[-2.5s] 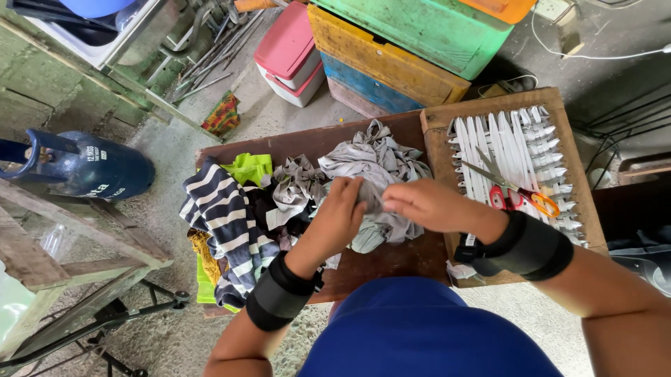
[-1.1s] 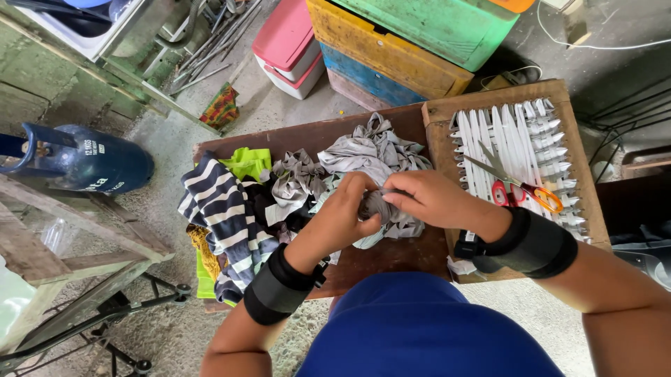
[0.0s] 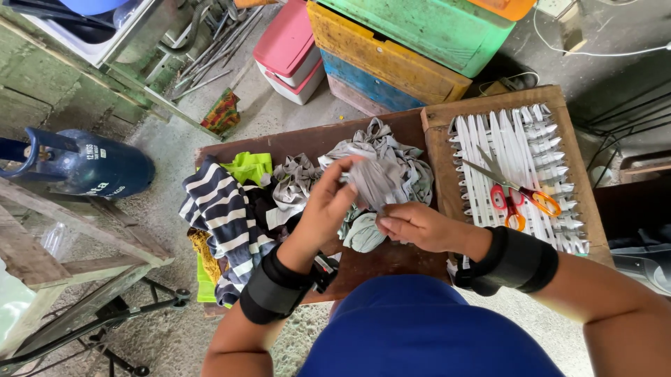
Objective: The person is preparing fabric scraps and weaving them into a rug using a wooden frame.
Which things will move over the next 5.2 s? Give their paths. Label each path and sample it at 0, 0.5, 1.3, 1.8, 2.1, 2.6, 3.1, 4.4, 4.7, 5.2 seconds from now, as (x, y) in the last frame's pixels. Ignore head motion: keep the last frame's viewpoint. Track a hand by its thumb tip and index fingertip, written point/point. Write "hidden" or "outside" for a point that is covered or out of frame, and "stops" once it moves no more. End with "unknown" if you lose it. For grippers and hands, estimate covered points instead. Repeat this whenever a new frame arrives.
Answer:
ball of wound grey fabric strip: (371, 182) (364, 189) (365, 197) (387, 221) (365, 187) (335, 207) (341, 252) hidden hidden hidden
long grey fabric strip: hidden hidden hidden hidden hidden hidden hidden hidden (424, 181) (438, 159)
left hand: (356, 188)/(364, 163) (363, 201)/(358, 167) (368, 213)/(364, 179) (375, 240)/(379, 187) (362, 196)/(357, 165) (334, 223)/(342, 193) (331, 261)/(341, 236) (358, 209)/(356, 208) (376, 228)/(371, 229) (377, 200)/(373, 164)
right hand: (383, 227)/(387, 237) (383, 201)/(389, 201) (383, 204)/(392, 207) (396, 196)/(390, 203) (381, 201)/(388, 210) (378, 224)/(389, 221) (408, 230)/(419, 228) (434, 181)/(429, 183) (442, 186)/(432, 186) (460, 161)/(450, 153)

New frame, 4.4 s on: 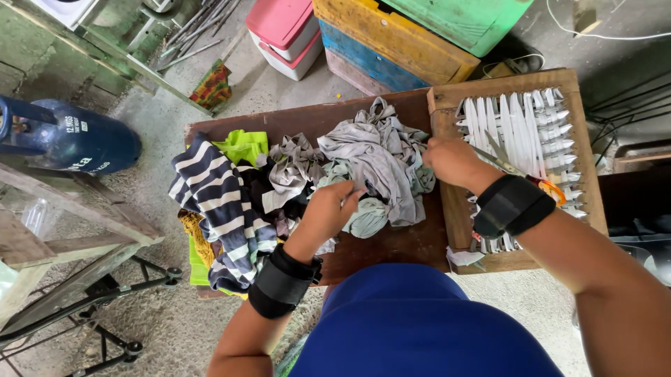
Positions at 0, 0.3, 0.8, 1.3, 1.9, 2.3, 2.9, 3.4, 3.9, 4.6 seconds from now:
long grey fabric strip: hidden (425, 164) (448, 144) (474, 167) (493, 170) (412, 234) (500, 144) (473, 116) (478, 160) (435, 207)
left hand: (360, 195)/(358, 193) (378, 214)/(372, 215) (381, 185)/(378, 147) (420, 208)/(428, 200) (385, 227)/(380, 223) (403, 248)/(395, 234) (374, 206)/(380, 192) (225, 185)/(231, 173) (285, 195)/(294, 188) (446, 233)/(442, 192)
right hand: (438, 165)/(432, 167) (444, 170)/(433, 169) (472, 146)/(462, 138) (526, 143)/(515, 140) (619, 113)/(620, 111) (435, 231)/(404, 205) (610, 92)/(601, 100) unknown

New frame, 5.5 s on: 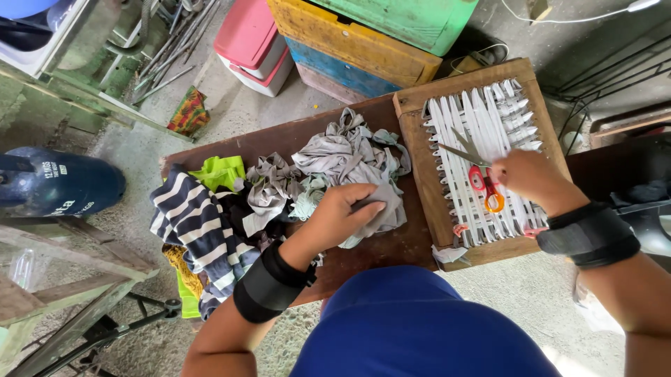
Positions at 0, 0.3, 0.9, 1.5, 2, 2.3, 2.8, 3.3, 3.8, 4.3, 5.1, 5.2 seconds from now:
long grey fabric strip: (380, 201) (372, 195) (355, 187) (349, 187) (349, 187) (350, 192) (352, 214) (355, 217) (355, 215) (357, 217) (371, 203) (374, 206)
orange-handled scissors: (491, 168) (495, 170) (461, 201) (429, 205) (428, 206) (436, 209) (437, 219) (439, 227) (439, 223) (432, 228) (494, 162) (489, 168)
left hand: (383, 208)/(378, 205) (374, 201)/(372, 205) (357, 195)/(354, 182) (351, 198)/(342, 173) (354, 197)/(344, 173) (358, 205)/(346, 170) (361, 218)/(363, 203) (363, 219)/(367, 207) (366, 217)/(369, 206) (375, 222)/(380, 211) (375, 202)/(370, 192) (377, 201)/(372, 197)
right hand: (494, 181)/(491, 175) (498, 203)/(502, 191) (490, 246)/(456, 185) (455, 242)/(423, 189) (448, 245)/(418, 193) (454, 237)/(425, 199) (464, 248)/(427, 209) (467, 258)/(430, 214) (463, 255)/(427, 214) (452, 259)/(417, 218) (499, 185)/(503, 171) (497, 186)/(500, 171)

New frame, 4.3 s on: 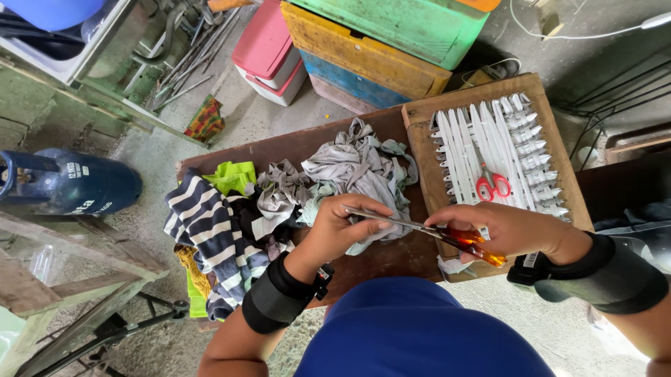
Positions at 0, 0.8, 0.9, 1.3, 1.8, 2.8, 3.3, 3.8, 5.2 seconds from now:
ball of wound grey fabric strip: hidden hidden hidden hidden hidden (326, 229) (340, 234) (285, 211) hidden
long grey fabric strip: (365, 221) (379, 209) (382, 212) (387, 211) (420, 170) (386, 191) (372, 207) (392, 219) (378, 201)
orange-handled scissors: (438, 232) (503, 171) (498, 177) (475, 180) stops
left hand: (382, 227)/(388, 215) (383, 208)/(379, 198) (385, 207)/(380, 203) (385, 197)/(393, 193) (379, 210)/(381, 201) (333, 229)/(328, 220) (334, 255)/(349, 218) (295, 230)/(283, 195) (375, 216)/(373, 212)
right hand: (459, 266)/(424, 224) (508, 195)/(513, 181) (506, 196)/(510, 182) (422, 204)/(414, 185) (469, 148)/(459, 150) (389, 197)/(396, 194) (383, 232)/(388, 227) (403, 236)/(407, 229) (387, 211)/(389, 207)

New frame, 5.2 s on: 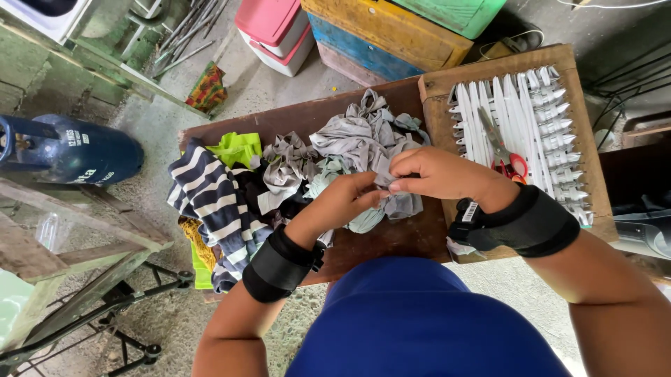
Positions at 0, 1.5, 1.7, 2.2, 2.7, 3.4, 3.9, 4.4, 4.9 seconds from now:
long grey fabric strip: (386, 180) (384, 172) (380, 174) (383, 176) (375, 173) (374, 182) (379, 182) (379, 171) (388, 181)
left hand: (382, 196)/(379, 192) (367, 175)/(373, 164) (369, 177)/(374, 168) (370, 193)/(373, 186) (364, 174)/(362, 170) (365, 192)/(364, 186) (378, 201)/(388, 194) (378, 174)/(380, 158) (383, 187)/(380, 176)
right hand: (395, 192)/(397, 188) (381, 182)/(379, 161) (384, 175)/(383, 167) (382, 168)/(382, 167) (376, 187)/(376, 169) (378, 181)/(380, 178) (388, 188)/(383, 185) (381, 189)/(382, 180) (392, 185)/(395, 178)

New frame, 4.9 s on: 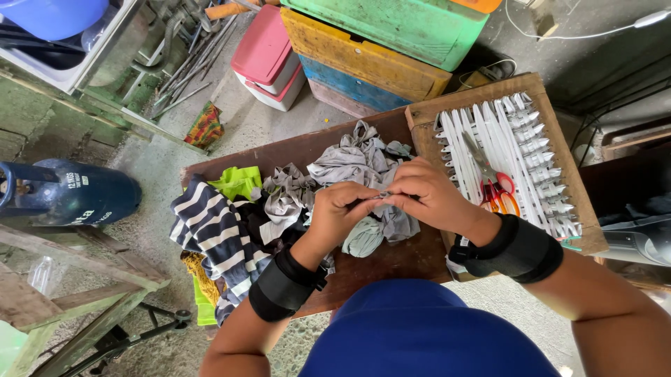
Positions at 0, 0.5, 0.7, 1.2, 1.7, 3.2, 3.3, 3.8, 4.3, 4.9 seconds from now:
long grey fabric strip: (385, 199) (382, 198) (381, 194) (382, 192) (379, 189) (426, 193) (424, 194) (422, 197) (441, 197) (440, 197)
left hand: (381, 205)/(377, 194) (374, 191)/(372, 183) (373, 187)/(374, 174) (376, 190)/(374, 179) (374, 188)/(367, 179) (405, 216)/(404, 210) (400, 222)/(399, 216) (390, 229)/(390, 222) (394, 238)/(380, 235) (390, 228)/(382, 225)
right hand: (389, 202)/(391, 196) (382, 190)/(393, 188) (380, 189)/(390, 187) (386, 186)/(388, 178) (392, 191)/(385, 187) (443, 223)/(445, 220) (438, 225)/(441, 222) (434, 241)/(436, 233) (441, 239)/(449, 230) (439, 233)/(446, 224)

